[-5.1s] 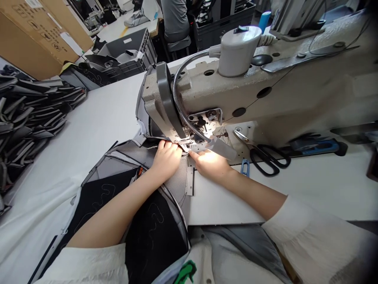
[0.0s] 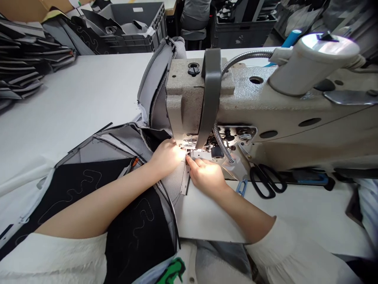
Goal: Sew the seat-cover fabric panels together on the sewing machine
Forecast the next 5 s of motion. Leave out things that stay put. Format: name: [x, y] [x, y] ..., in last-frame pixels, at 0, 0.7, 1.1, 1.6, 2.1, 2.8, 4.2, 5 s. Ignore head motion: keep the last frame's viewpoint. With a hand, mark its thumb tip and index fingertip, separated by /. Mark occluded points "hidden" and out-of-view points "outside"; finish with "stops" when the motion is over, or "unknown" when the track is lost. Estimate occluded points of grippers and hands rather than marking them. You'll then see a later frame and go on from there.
grey and black seat cover with headrest pocket: [125, 166] [129, 168] [130, 167] [129, 168] [123, 166] [114, 167] [122, 167] [121, 184]
left hand: [181, 153]/[182, 155] [181, 152]/[180, 155] [179, 153]/[179, 155] [178, 154]/[178, 157] [178, 151]/[179, 151] [157, 156]/[158, 157] [161, 169]/[155, 172] [136, 142]/[143, 145]
right hand: [194, 169]/[188, 156] [192, 170]/[187, 157] [192, 169]/[187, 157] [191, 170]/[186, 158] [189, 168]/[187, 158] [169, 154]/[173, 142] [167, 152]/[164, 147] [168, 151]/[164, 147]

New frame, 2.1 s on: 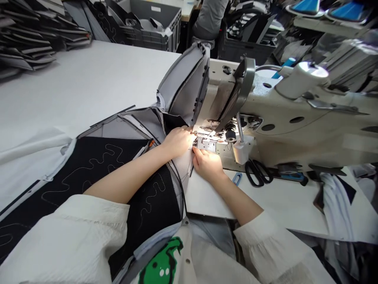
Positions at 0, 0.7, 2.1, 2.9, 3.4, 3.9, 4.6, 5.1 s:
grey and black seat cover with headrest pocket: [139, 147] [133, 145] [145, 144] [145, 157] [146, 156] [146, 156] [151, 151] [117, 153]
left hand: [190, 140]/[189, 140] [173, 140]/[174, 141] [175, 152]/[169, 154] [161, 124]/[163, 129] [176, 138]/[175, 137] [172, 134]/[166, 144] [170, 129]/[161, 140] [140, 95]/[143, 99]
right hand: [196, 156]/[194, 148] [181, 141]/[185, 132] [184, 137]/[181, 133] [186, 136]/[182, 133] [175, 118]/[178, 127] [174, 117]/[177, 123] [185, 113]/[177, 115] [145, 173]/[139, 167]

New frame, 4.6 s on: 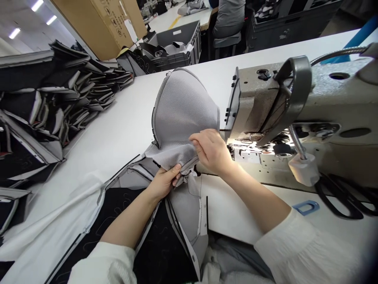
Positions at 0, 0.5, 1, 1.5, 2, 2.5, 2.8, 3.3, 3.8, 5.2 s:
grey and black seat cover with headrest pocket: [164, 199] [134, 201] [138, 205] [144, 197] [144, 194] [147, 200] [144, 205] stops
blue thread snips: [305, 208] [305, 208] [305, 208] [305, 208] [305, 208] [272, 200] [233, 192] [204, 170] [181, 151] [179, 152]
left hand: [183, 164]/[176, 176] [147, 130]/[151, 132] [167, 142]/[164, 143] [156, 136]/[166, 136] [156, 140]/[167, 141] [168, 154]/[170, 144] [163, 159]/[170, 144] [160, 157]/[170, 145] [166, 159]/[174, 148] [170, 161]/[177, 146]
right hand: [196, 142]/[188, 144] [162, 230]/[155, 220] [169, 246]/[166, 235] [168, 256]/[166, 241] [244, 217]/[225, 210] [282, 211]/[274, 204] [240, 193]/[227, 193] [184, 143]/[173, 137] [182, 155]/[179, 147] [176, 154]/[175, 149]

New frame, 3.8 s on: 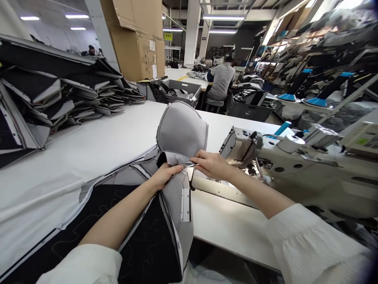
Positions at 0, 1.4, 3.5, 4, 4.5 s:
blue thread snips: [192, 164] [188, 165] [296, 264] stops

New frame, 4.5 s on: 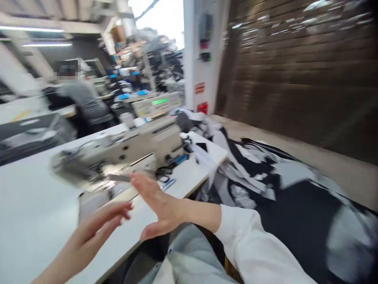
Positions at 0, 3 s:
right hand: [140, 249]/[125, 186] outside

